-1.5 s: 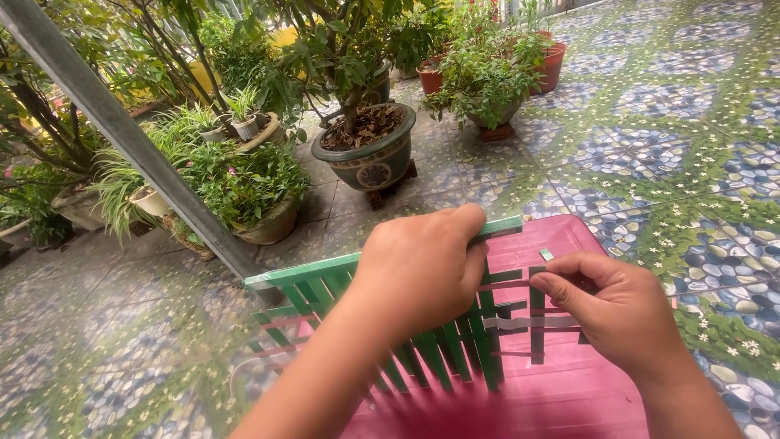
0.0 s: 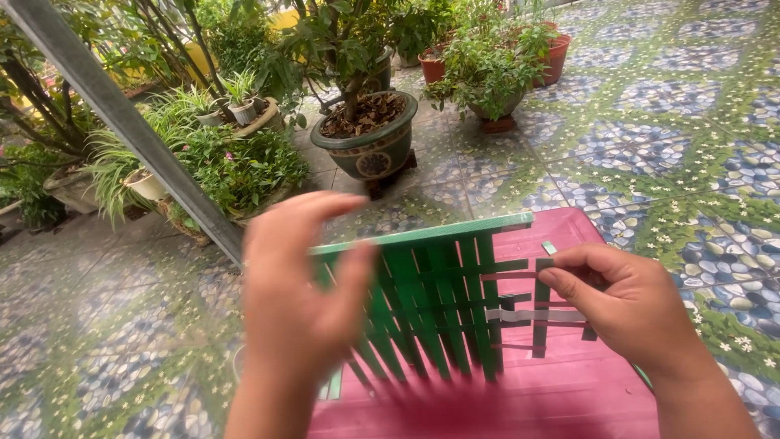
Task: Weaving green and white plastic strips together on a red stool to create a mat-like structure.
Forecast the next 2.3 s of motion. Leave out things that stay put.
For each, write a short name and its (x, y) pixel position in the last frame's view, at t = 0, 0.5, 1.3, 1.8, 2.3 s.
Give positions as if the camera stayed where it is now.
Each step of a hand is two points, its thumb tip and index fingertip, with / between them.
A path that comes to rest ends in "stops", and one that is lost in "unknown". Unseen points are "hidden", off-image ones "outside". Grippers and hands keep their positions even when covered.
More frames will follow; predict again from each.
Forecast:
woven green and white plastic strip mat: (420, 305) (404, 309) (412, 310) (409, 312) (420, 291)
left hand: (366, 244)/(360, 202) (252, 314)/(235, 285) (213, 348)/(208, 332) (315, 381)/(310, 364) (356, 353)/(344, 333)
right hand: (547, 278)/(548, 275) (545, 288)/(543, 277) (546, 294)/(546, 290) (546, 297)/(545, 286) (541, 280)/(547, 290)

